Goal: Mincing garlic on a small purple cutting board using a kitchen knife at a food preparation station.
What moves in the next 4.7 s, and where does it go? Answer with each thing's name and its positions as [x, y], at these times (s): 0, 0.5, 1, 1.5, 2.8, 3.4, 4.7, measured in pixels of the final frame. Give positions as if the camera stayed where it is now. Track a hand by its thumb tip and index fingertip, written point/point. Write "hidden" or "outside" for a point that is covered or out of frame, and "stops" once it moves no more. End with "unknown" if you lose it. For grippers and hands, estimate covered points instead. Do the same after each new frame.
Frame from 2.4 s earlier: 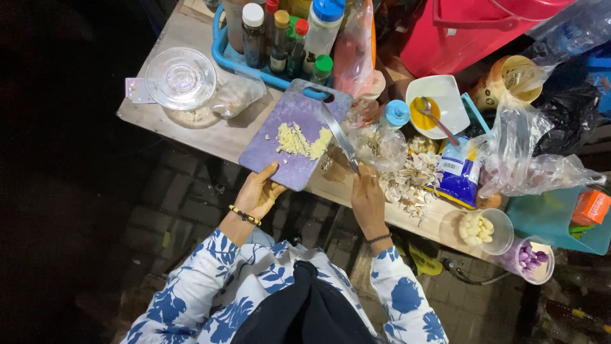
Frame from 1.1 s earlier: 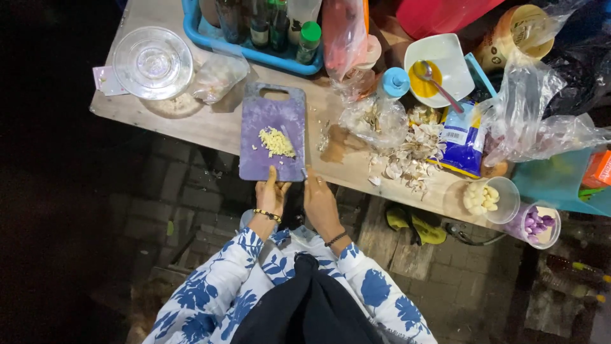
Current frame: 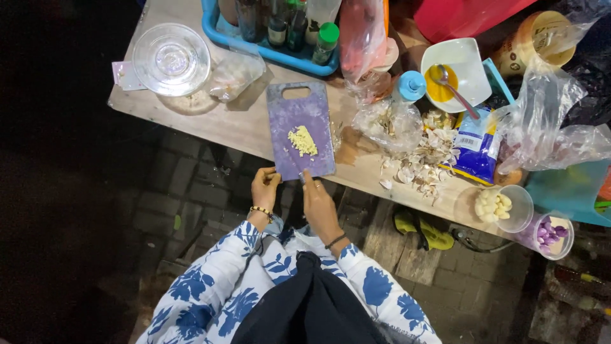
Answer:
kitchen knife: [297, 161] [308, 152] [305, 150] [306, 147] [306, 147] [300, 148] [306, 145]
left hand: [279, 176]/[277, 170] [274, 156]/[272, 135] [290, 143]/[298, 124] [291, 140]/[299, 120] [287, 128]/[297, 117] [286, 128]/[296, 119] [292, 132]/[300, 121]
right hand: [306, 188]/[305, 173] [320, 177]/[322, 167] [309, 171]/[318, 175] [312, 171]/[323, 170] [308, 168]/[318, 169] [301, 171]/[311, 170] [313, 170]/[324, 167]

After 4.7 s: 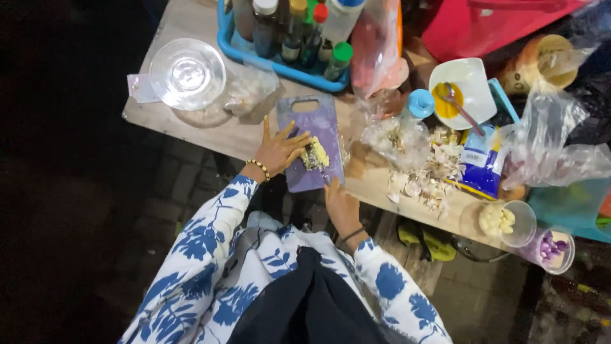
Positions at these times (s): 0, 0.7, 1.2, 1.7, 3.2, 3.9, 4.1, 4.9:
kitchen knife: [318, 161] [313, 162] [315, 163] [319, 161] [305, 168] [311, 162] [311, 162] [316, 161]
left hand: [305, 149]/[312, 138] [302, 143]/[309, 135] [302, 147]/[307, 136] [305, 145]/[309, 135] [293, 150]/[301, 142] [296, 144]/[300, 135] [296, 143]/[302, 135] [303, 145]/[305, 136]
right hand: [324, 186]/[335, 184] [314, 186]/[323, 186] [317, 186]/[329, 184] [324, 183]/[335, 182] [307, 192]/[316, 198] [316, 181]/[325, 182] [318, 182]/[327, 182] [323, 183]/[333, 178]

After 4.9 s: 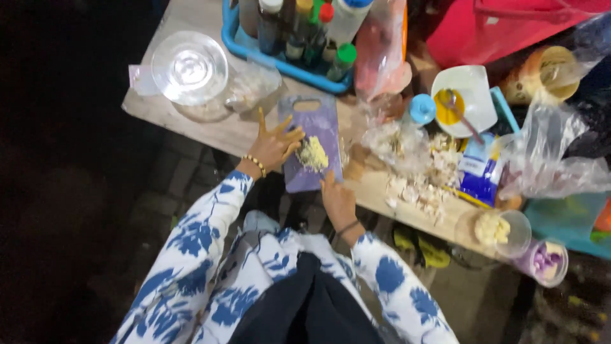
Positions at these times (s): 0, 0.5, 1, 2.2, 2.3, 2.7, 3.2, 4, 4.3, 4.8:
kitchen knife: [314, 160] [330, 153] [318, 162] [322, 157] [322, 157] [315, 157] [307, 166] [314, 162] stops
left hand: [302, 143]/[304, 134] [311, 135]/[317, 126] [302, 145]/[305, 137] [305, 143]/[308, 134] [305, 140]/[309, 132] [300, 133]/[305, 128] [292, 148]/[298, 139] [298, 144]/[301, 135] [301, 148]/[305, 140] [302, 148]/[306, 140]
right hand: [321, 182]/[331, 177] [337, 174]/[351, 178] [326, 185]/[336, 186] [332, 179]/[343, 180] [330, 179]/[341, 176] [320, 180]/[332, 182] [312, 188]/[322, 191] [321, 183]/[333, 181] [323, 189]/[333, 183] [326, 184]/[338, 184]

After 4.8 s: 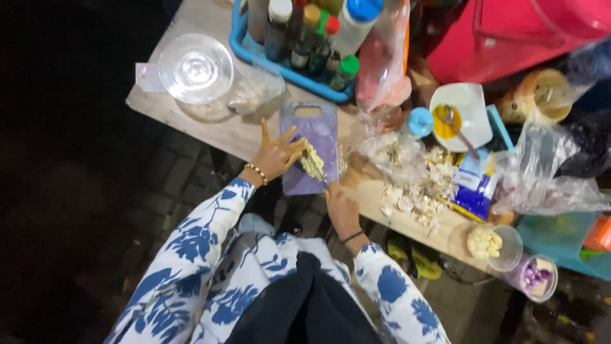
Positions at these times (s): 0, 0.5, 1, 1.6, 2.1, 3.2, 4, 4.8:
kitchen knife: [316, 167] [323, 150] [310, 146] [313, 177] [321, 169] [322, 153] [315, 162] [314, 158]
left hand: [302, 152]/[306, 145] [298, 142]/[303, 132] [284, 153]/[285, 144] [294, 175]/[296, 154] [294, 189]/[297, 169] [298, 182]/[298, 161] [299, 152]/[306, 135] [295, 150]/[301, 137]
right hand: [323, 190]/[335, 189] [337, 168]/[349, 165] [326, 154]/[335, 150] [329, 193]/[332, 186] [341, 173]/[345, 166] [341, 149]/[337, 140] [320, 181]/[329, 182] [321, 171]/[335, 167]

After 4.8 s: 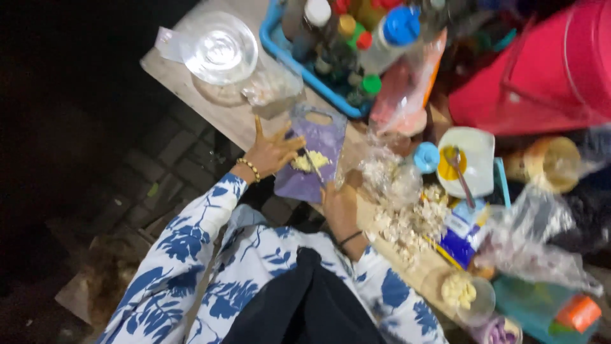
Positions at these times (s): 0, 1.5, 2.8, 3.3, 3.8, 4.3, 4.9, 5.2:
kitchen knife: [314, 167] [322, 165] [325, 165] [320, 168] [319, 167] [322, 165] [326, 162] [326, 159]
left hand: [297, 154]/[306, 143] [305, 147]/[312, 139] [311, 146]/[318, 138] [303, 151]/[311, 144] [305, 148]/[306, 143] [308, 150]/[314, 139] stops
right hand: [317, 183]/[332, 182] [328, 183]/[340, 179] [327, 187]/[338, 184] [327, 189]/[340, 200] [327, 188]/[339, 188] [328, 186]/[340, 184] [334, 182]/[346, 178] [335, 180]/[347, 172]

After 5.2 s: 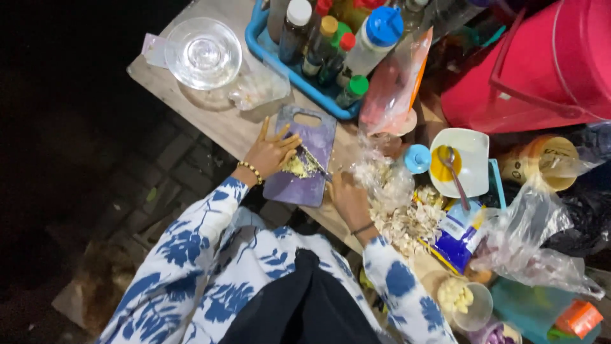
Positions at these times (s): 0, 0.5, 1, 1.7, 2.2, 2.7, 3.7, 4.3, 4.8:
kitchen knife: [315, 161] [302, 167] [298, 184] [304, 173] [306, 170] [307, 169] [310, 164] [311, 156] [308, 167]
left hand: [296, 150]/[302, 140] [283, 143]/[293, 136] [281, 166]/[291, 156] [288, 155]/[297, 149] [288, 154]/[295, 147] [289, 153]/[295, 147] [290, 148]/[295, 142] [291, 141]/[295, 134] [288, 150]/[295, 144]
right hand: [325, 183]/[337, 174] [301, 194]/[313, 193] [302, 204]/[314, 207] [310, 194]/[323, 195] [313, 192]/[325, 191] [316, 189]/[328, 184] [320, 184]/[334, 180] [321, 175]/[333, 174] [311, 187]/[325, 190]

